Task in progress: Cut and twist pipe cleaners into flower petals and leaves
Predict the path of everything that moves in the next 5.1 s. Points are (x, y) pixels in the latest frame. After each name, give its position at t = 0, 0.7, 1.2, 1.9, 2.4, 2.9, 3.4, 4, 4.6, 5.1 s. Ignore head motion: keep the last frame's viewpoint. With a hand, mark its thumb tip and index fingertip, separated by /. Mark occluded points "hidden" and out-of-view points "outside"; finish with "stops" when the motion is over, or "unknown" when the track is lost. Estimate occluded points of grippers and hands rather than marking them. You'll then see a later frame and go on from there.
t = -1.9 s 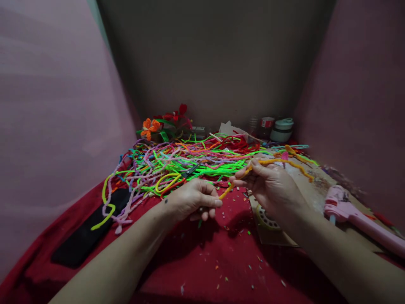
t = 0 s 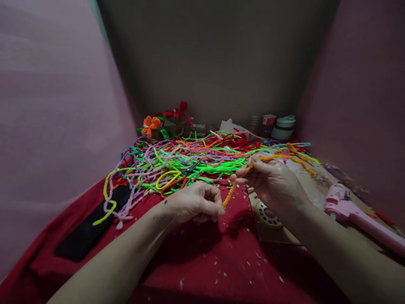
orange pipe cleaner: (263, 160) (254, 156) (257, 158) (258, 160) (259, 160) (256, 159) (232, 160) (222, 178) (220, 178) (210, 171)
left hand: (224, 213)/(218, 211) (213, 191)/(210, 196) (218, 193)/(217, 202) (222, 191)/(217, 196) (222, 183)/(225, 197) (219, 196)/(216, 204) (191, 165)/(188, 171) (217, 172)/(220, 175) (226, 179)/(229, 186) (214, 169)/(216, 167)
right hand: (250, 157)/(251, 165) (229, 179)/(223, 163) (221, 188)/(223, 197) (225, 183)/(225, 191) (226, 182)/(226, 188) (227, 177)/(227, 181) (257, 152)/(261, 150) (234, 167)/(230, 169) (220, 185)/(224, 203) (222, 186)/(216, 188)

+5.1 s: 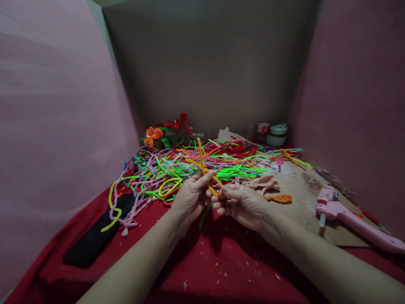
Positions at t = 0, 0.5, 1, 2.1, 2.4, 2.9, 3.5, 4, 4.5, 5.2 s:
orange pipe cleaner: (209, 177) (209, 174) (201, 185) (200, 175) (201, 175) (204, 172) (207, 172) (208, 174) (212, 178) (214, 180)
left hand: (214, 175)/(215, 173) (214, 174)/(217, 175) (201, 166)/(201, 170) (222, 188)/(220, 188) (220, 186)/(219, 194) (221, 182)/(219, 191) (220, 180)/(215, 189) (219, 179)/(213, 183) (220, 181)/(216, 185) (222, 182)/(216, 186)
right hand: (220, 191)/(216, 192) (219, 197)/(223, 195) (212, 207)/(217, 208) (223, 191)/(222, 189) (221, 196)/(216, 199) (223, 194)/(225, 206) (218, 195)/(220, 202) (217, 195)/(219, 200) (218, 193)/(218, 199) (217, 198)/(218, 202)

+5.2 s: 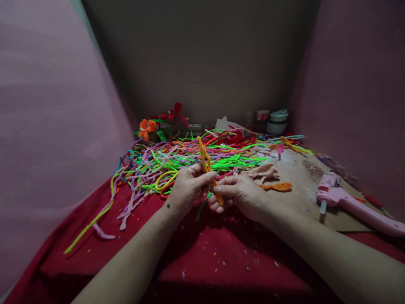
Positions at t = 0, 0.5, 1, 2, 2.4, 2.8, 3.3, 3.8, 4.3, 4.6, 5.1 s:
orange pipe cleaner: (209, 171) (214, 175) (217, 180) (216, 182) (211, 192) (212, 184) (211, 178) (209, 181) (213, 188) (216, 190) (215, 192)
left hand: (218, 172)/(212, 177) (217, 178)/(215, 180) (215, 189)/(215, 191) (212, 185)/(215, 181) (213, 188)/(213, 191) (215, 191)/(215, 195) (211, 177)/(206, 186) (208, 182)/(202, 190) (213, 186)/(208, 195) (214, 184)/(209, 193) (210, 193)/(211, 192)
right hand: (213, 189)/(214, 193) (217, 187)/(217, 190) (217, 194)/(220, 198) (220, 185)/(217, 191) (220, 192)/(218, 198) (219, 192)/(218, 199) (216, 186)/(219, 193) (216, 186)/(215, 193) (217, 188)/(215, 192) (215, 193)/(216, 198) (217, 195)/(218, 200)

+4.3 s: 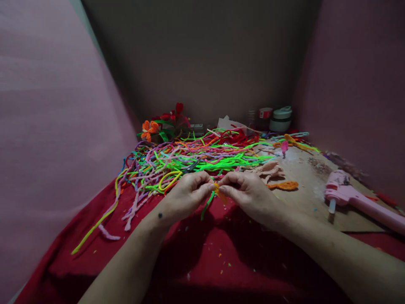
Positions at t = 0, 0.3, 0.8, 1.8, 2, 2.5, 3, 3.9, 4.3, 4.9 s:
orange pipe cleaner: (216, 188) (219, 190) (218, 192) (218, 190) (217, 190) (220, 188) (222, 174) (219, 182) (222, 183) (226, 180)
left hand: (216, 186)/(211, 195) (217, 184)/(212, 193) (214, 194)/(215, 192) (214, 196)/(214, 189) (214, 195)/(214, 191) (220, 185)/(217, 193) (214, 186)/(214, 189) (218, 180)/(213, 181) (224, 185)/(218, 187) (229, 187)/(223, 194)
right hand: (221, 188)/(219, 192) (219, 193)/(220, 199) (220, 195)/(222, 200) (224, 202)/(221, 196) (223, 201)/(222, 196) (219, 197)/(227, 206) (221, 179)/(231, 188) (222, 193)/(229, 197) (226, 192)/(231, 195) (223, 187)/(229, 190)

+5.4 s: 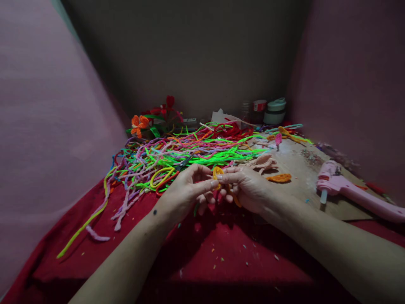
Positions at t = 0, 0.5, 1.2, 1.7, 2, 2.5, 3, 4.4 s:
orange pipe cleaner: (218, 174) (221, 170) (220, 173) (210, 163) (215, 164) (215, 167) (216, 166) (220, 175)
left hand: (222, 182)/(215, 177) (223, 181)/(218, 180) (220, 179)/(218, 184) (208, 174)/(203, 177) (214, 180)/(211, 182) (215, 177)/(216, 173) (217, 176)/(220, 171) (220, 183)/(219, 183)
right hand: (216, 180)/(219, 181) (219, 176)/(222, 175) (219, 164)/(220, 173) (216, 177)/(220, 177) (220, 166)/(225, 167) (215, 176)/(215, 181) (220, 168)/(223, 180) (220, 165)/(221, 175)

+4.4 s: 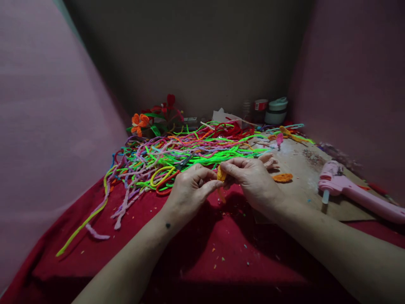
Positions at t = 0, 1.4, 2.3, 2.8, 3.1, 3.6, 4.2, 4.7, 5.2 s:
orange pipe cleaner: (221, 174) (213, 171) (210, 181) (217, 171) (217, 167) (220, 174) (225, 178) (225, 178) (228, 179)
left hand: (221, 182)/(220, 182) (216, 176)/(215, 176) (211, 173)/(209, 179) (216, 162)/(216, 171) (218, 158)/(218, 165) (224, 164)/(225, 168) (224, 167)/(220, 176) stops
right hand: (221, 164)/(222, 174) (219, 179)/(219, 185) (214, 183)/(218, 194) (215, 175)/(221, 185) (212, 168)/(220, 179) (217, 173)/(224, 183) (217, 177)/(226, 186) (221, 178)/(225, 181) (222, 176)/(225, 181)

